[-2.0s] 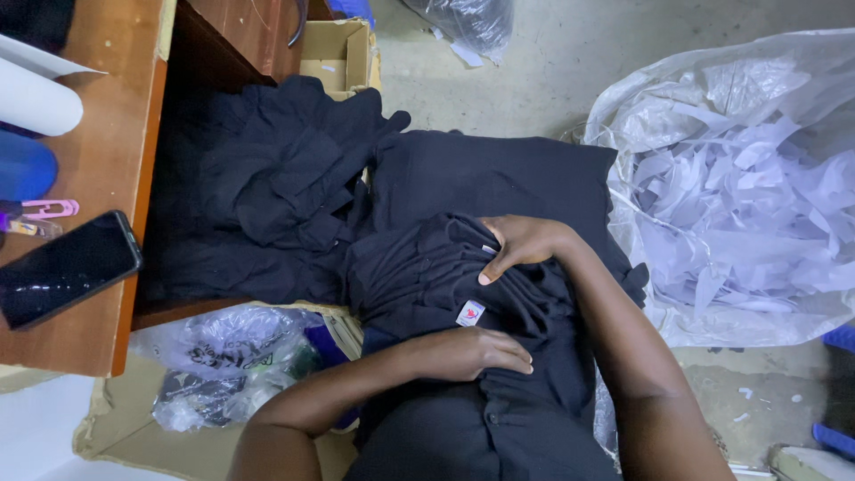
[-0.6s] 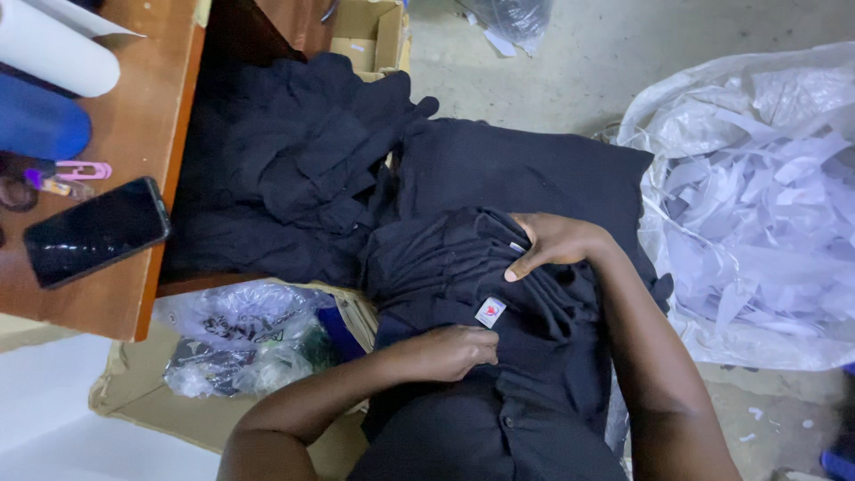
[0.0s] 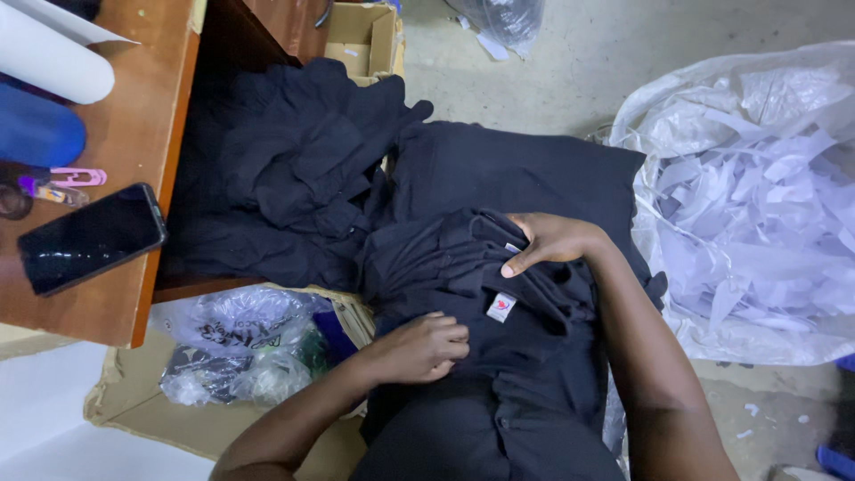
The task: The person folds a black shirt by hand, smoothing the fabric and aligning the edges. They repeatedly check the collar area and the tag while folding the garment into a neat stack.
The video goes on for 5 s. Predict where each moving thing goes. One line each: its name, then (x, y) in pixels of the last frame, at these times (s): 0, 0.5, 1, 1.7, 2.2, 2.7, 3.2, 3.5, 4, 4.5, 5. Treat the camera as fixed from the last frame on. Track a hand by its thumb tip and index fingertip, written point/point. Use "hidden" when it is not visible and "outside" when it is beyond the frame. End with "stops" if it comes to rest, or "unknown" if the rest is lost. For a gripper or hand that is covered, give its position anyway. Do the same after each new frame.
left hand: (455, 372)/(463, 364) (485, 306)/(479, 284) (453, 355)/(466, 353) (477, 300)/(469, 281) (478, 305)/(469, 295) (475, 287)/(462, 281) (476, 284)/(451, 295) (486, 251)/(474, 229) (474, 261)/(479, 236) (489, 307)/(468, 305) (472, 307)/(479, 284)
right hand: (497, 289)/(484, 247) (491, 271)/(485, 240) (491, 267)/(487, 242) (494, 255)/(489, 246) (514, 222)/(495, 242) (516, 224)/(498, 239) (521, 220)/(505, 237) (523, 222)/(507, 236) (521, 223)/(496, 237) (514, 228)/(489, 240) (498, 307)/(505, 276)

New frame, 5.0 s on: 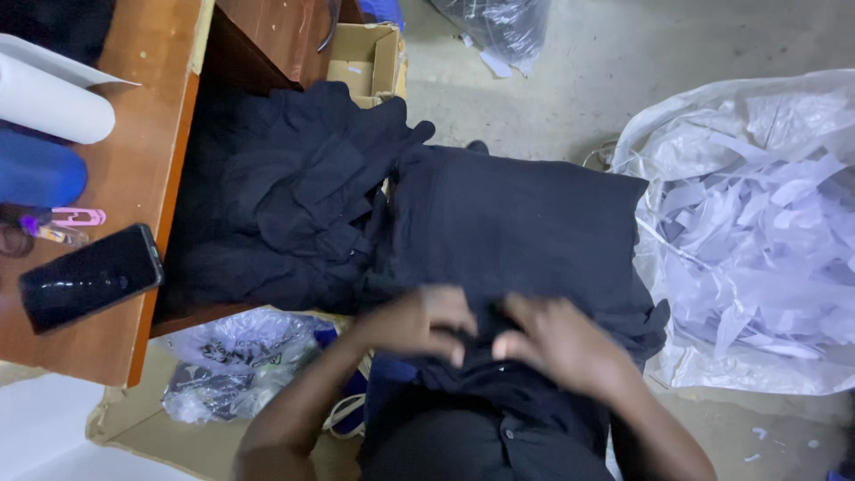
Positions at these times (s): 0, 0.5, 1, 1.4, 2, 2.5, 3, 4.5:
left hand: (470, 346)/(477, 321) (465, 330)/(460, 324) (434, 326)/(446, 314) (457, 343)/(455, 323) (484, 363)/(477, 349) (499, 356)/(480, 341) (504, 364)/(482, 347) (487, 342)/(471, 342)
right hand: (496, 348)/(504, 311) (534, 379)/(537, 362) (493, 336)/(464, 300) (512, 285)/(474, 285) (485, 271)/(464, 280) (488, 300)/(506, 301) (490, 295)/(514, 300) (484, 321)/(503, 294)

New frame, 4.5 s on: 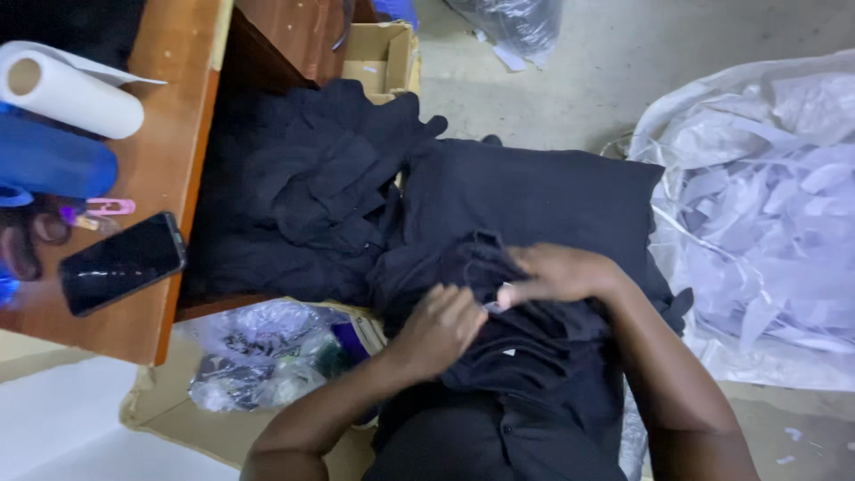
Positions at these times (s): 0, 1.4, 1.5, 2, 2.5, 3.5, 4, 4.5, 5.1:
stack of black shirts: (518, 262) (512, 258) (510, 259) (507, 261) (507, 257) (502, 258) (492, 246) (512, 255) (522, 254)
left hand: (492, 326)/(476, 326) (507, 305)/(502, 301) (514, 310)/(511, 305) (481, 341)/(476, 336) (491, 404)/(488, 382) (456, 369)/(482, 328) (414, 219)/(420, 191) (491, 176)/(476, 141) (576, 334)/(612, 324)
right hand: (488, 305)/(509, 279) (492, 332)/(502, 266) (501, 303)/(506, 259) (491, 323)/(495, 272) (500, 290)/(494, 268) (527, 327)/(512, 316) (421, 333)/(403, 310) (476, 232)/(469, 221) (703, 175)/(649, 173)

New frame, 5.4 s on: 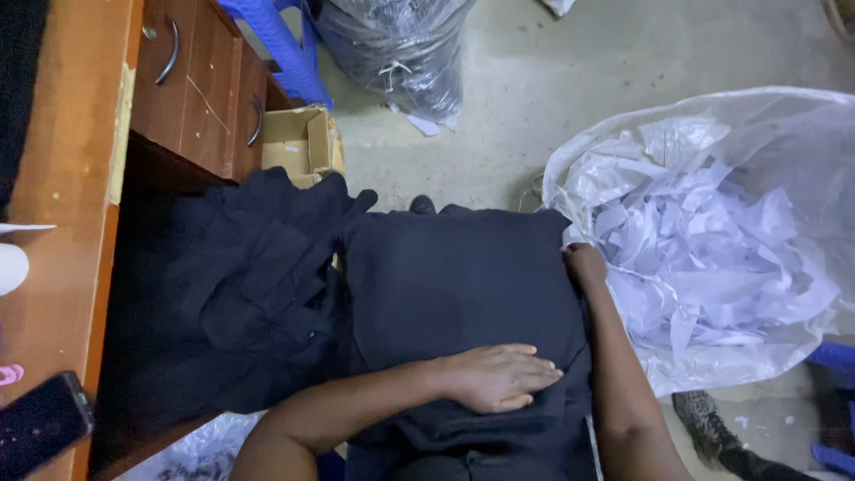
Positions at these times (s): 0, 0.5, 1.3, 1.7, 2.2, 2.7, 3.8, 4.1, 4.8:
stack of black shirts: (465, 327) (455, 323) (468, 324) (474, 337) (467, 358) (462, 356) (460, 347) stops
left hand: (533, 407)/(561, 386) (533, 413)/(562, 392) (429, 312)/(411, 279) (431, 365)/(437, 332) (433, 368)/(426, 363) (452, 449)/(457, 438) (466, 470)/(449, 455) (450, 379)/(445, 380) (452, 365)/(445, 368)
right hand: (564, 247)/(568, 257) (536, 208)/(533, 203) (518, 296)/(513, 268) (493, 373)/(471, 342) (454, 386)/(448, 365) (455, 357)/(455, 350) (461, 362)/(457, 347) (458, 396)/(468, 352) (459, 388)/(470, 342)

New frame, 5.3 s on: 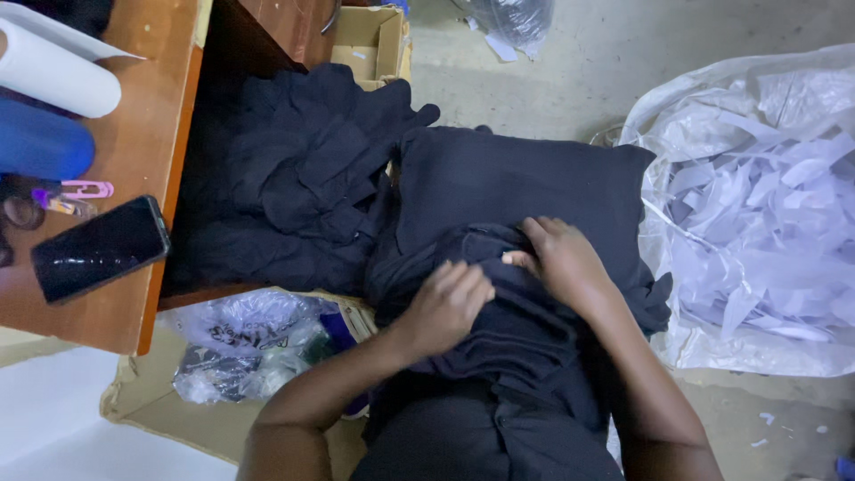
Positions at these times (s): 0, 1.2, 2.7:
left hand: (500, 302)/(486, 303) (506, 256)/(493, 260) (509, 353)/(503, 338)
right hand: (507, 262)/(522, 239) (505, 329)/(514, 325) (512, 273)/(511, 267)

